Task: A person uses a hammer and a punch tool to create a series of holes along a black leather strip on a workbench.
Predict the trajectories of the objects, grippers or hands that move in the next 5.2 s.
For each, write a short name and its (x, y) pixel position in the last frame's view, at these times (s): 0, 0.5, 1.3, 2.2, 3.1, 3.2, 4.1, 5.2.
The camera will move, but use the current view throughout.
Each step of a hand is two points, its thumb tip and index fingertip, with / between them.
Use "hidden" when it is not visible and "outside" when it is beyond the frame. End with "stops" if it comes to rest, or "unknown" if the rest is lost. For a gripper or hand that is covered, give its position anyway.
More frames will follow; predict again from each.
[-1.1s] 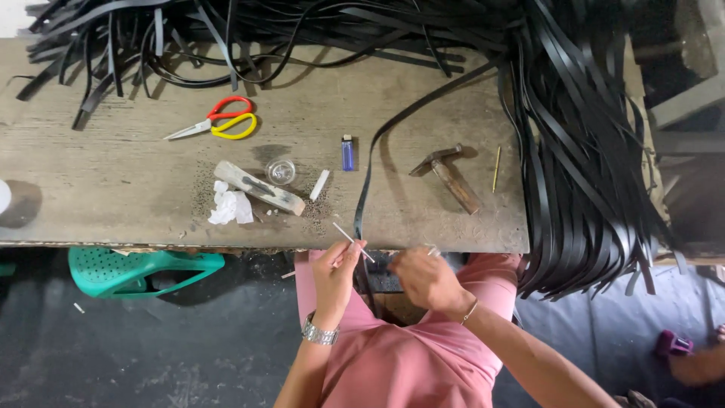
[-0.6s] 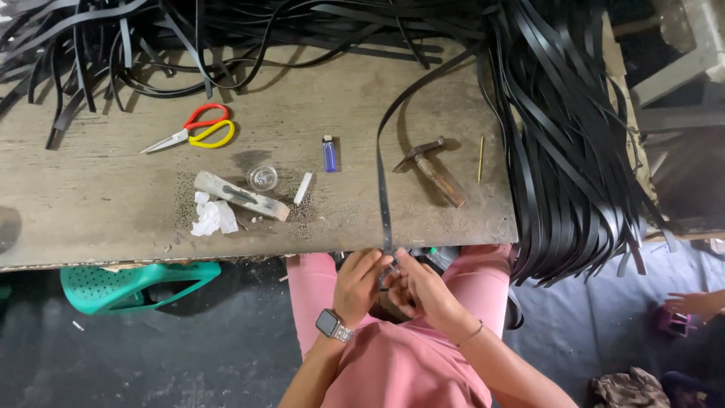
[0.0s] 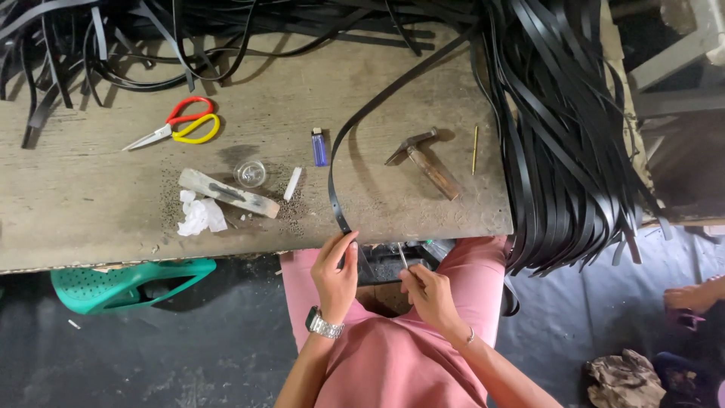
black leather strip with holes: (331, 181) (339, 181) (356, 181) (367, 183) (369, 184) (368, 184) (375, 186) (378, 187)
left hand: (353, 242)/(357, 233) (359, 249)/(369, 240) (387, 251)/(384, 249) (387, 258)/(386, 257) (387, 259)/(387, 259) (388, 258)/(389, 259) (392, 264)/(395, 264) (392, 264)/(395, 265)
right hand: (403, 273)/(404, 291) (401, 266)/(399, 286) (387, 274)/(385, 296) (391, 256)/(390, 251) (416, 241)/(412, 252) (410, 248)/(406, 247) (395, 267)/(386, 266) (395, 271)/(383, 265)

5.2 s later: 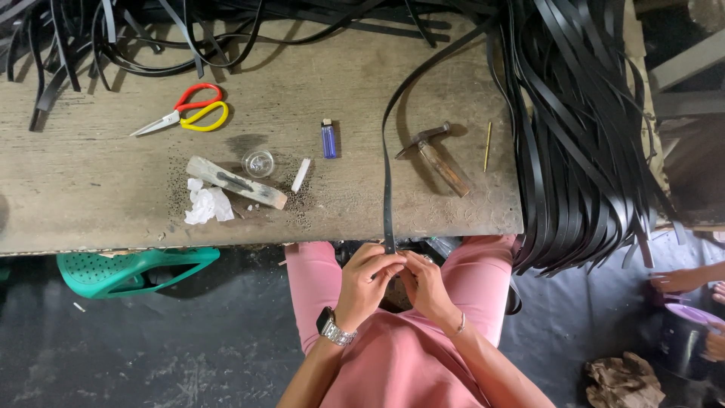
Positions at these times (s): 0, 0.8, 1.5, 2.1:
black leather strip with holes: (387, 181) (357, 178) (369, 179) (400, 177)
thin silver metal punch: hidden (405, 239) (409, 194) (410, 179)
left hand: (401, 260)/(404, 261) (381, 245)/(387, 242) (376, 256)/(365, 228) (394, 262)/(388, 246)
right hand: (402, 267)/(390, 261) (406, 256)/(402, 283) (416, 210)/(420, 221) (399, 245)/(389, 242)

